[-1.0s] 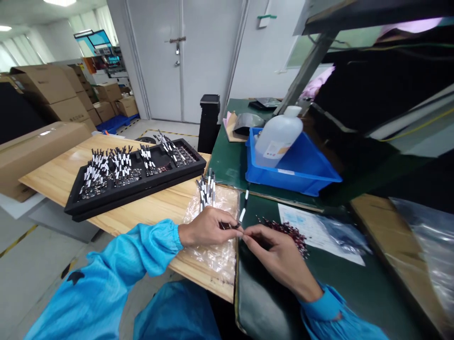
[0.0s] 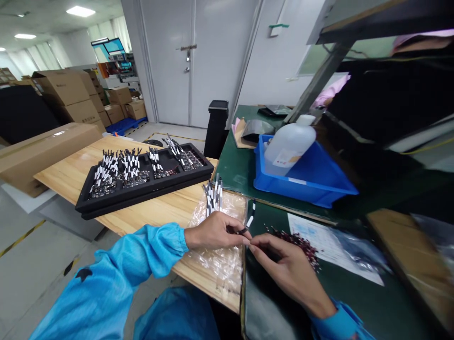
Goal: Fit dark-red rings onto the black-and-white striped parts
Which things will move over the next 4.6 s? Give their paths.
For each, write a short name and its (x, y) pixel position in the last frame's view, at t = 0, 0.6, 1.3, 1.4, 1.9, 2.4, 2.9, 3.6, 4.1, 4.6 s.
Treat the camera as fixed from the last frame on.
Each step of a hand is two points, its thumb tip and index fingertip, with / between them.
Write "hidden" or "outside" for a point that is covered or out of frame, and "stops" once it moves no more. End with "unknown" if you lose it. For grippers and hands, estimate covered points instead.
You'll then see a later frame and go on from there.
black-and-white striped part: (250, 220) (244, 214) (243, 223) (240, 221) (227, 215) (187, 143) (153, 160) hidden hidden hidden
left hand: (251, 244)/(251, 242) (253, 232)/(249, 228) (263, 250)/(259, 240) (261, 250)/(259, 244) (257, 250)/(260, 240) (207, 172)/(202, 159) (162, 165)/(159, 158) (201, 222)/(198, 220) (221, 246)/(218, 237) (218, 245)/(219, 239)
right hand: (251, 246)/(249, 247) (275, 243)/(282, 231) (272, 242)/(274, 235) (272, 242)/(277, 234) (272, 243)/(276, 236) (281, 243)/(282, 234) (283, 242)/(278, 241) (296, 239)/(291, 237) (304, 232)/(296, 227) (269, 238)/(266, 239)

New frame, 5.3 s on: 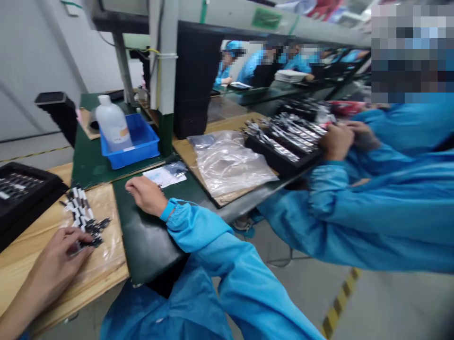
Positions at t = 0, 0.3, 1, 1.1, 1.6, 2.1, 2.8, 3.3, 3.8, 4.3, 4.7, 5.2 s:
black-and-white striped part: hidden hidden hidden hidden (73, 224) (80, 182) (101, 199) (88, 200) (98, 200) (98, 197) (98, 198) (101, 199)
right hand: (127, 188)/(126, 191) (126, 189)/(124, 191) (129, 189)/(124, 189) (130, 187)/(124, 187) (130, 189)/(121, 182) (126, 194)/(122, 192) (116, 211)/(119, 214) (115, 207)/(115, 204) (118, 208)/(112, 200) (117, 206)/(119, 210) (119, 209)/(120, 212) (119, 210)/(120, 214)

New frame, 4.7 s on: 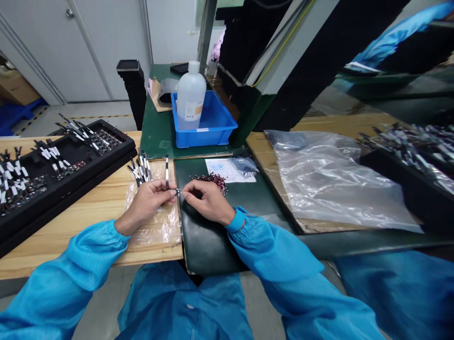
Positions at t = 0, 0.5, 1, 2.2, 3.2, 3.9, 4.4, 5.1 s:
black-and-white striped part: (167, 176) (169, 177) (169, 177) (164, 177) (157, 188) (159, 192) (113, 171) (45, 138)
left hand: (179, 192)/(176, 188) (179, 192)/(178, 190) (179, 192)/(177, 191) (179, 193)/(176, 189) (184, 202)/(182, 190) unknown
right hand: (185, 193)/(184, 196) (184, 194)/(183, 198) (184, 195)/(184, 198) (185, 192)/(182, 185) (187, 191)/(187, 179) (180, 193)/(181, 178) (184, 188)/(185, 178) (198, 182)/(195, 182)

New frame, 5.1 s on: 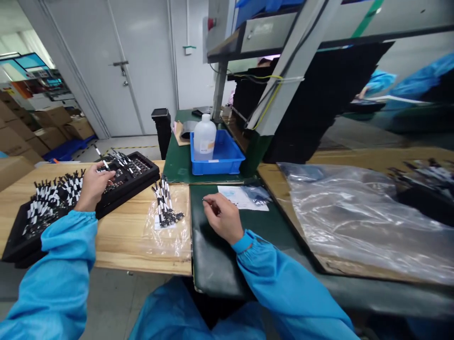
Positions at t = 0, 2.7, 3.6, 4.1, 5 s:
right hand: (207, 203)/(204, 202) (200, 205)/(201, 207) (195, 210)/(195, 212) (196, 208)/(195, 209) (195, 213)/(193, 215)

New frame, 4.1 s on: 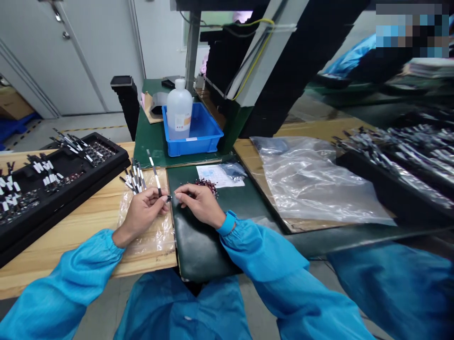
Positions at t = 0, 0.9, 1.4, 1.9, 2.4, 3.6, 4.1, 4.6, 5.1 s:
black-and-white striped part: (157, 178) (160, 183) (163, 181) (166, 183) (169, 180) (165, 183) (154, 186) (149, 190) (139, 194)
left hand: (169, 196)/(167, 195) (170, 196)/(167, 195) (170, 198)/(168, 197) (169, 201)/(170, 199) (168, 203)/(170, 200) (171, 203)/(169, 199) (171, 199)/(170, 198) (168, 202)/(171, 202) (170, 208)/(175, 205)
right hand: (176, 195)/(175, 197) (175, 200)/(173, 203) (176, 202)/(174, 205) (176, 203)/(174, 206) (176, 204)/(175, 208) (177, 204)/(176, 208) (178, 198)/(175, 189) stops

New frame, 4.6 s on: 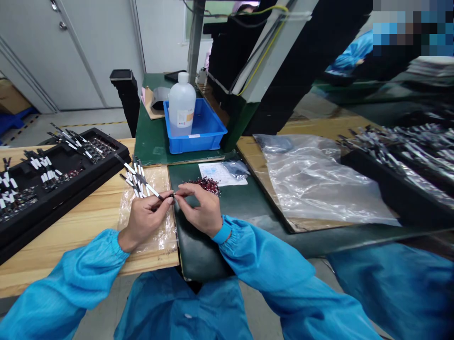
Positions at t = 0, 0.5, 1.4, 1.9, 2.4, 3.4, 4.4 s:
black-and-white striped part: (150, 188) (140, 192) (42, 163) hidden hidden hidden hidden
left hand: (171, 200)/(173, 200) (172, 206)/(177, 204) (66, 168)/(54, 159) (93, 181)/(93, 174) (157, 224)/(159, 198) outside (43, 292)/(44, 270)
right hand: (179, 195)/(177, 188) (181, 197)/(178, 188) (180, 196)/(176, 197) (183, 192)/(179, 195) (186, 189)/(183, 191) (187, 188)/(185, 190) (189, 186)/(184, 186)

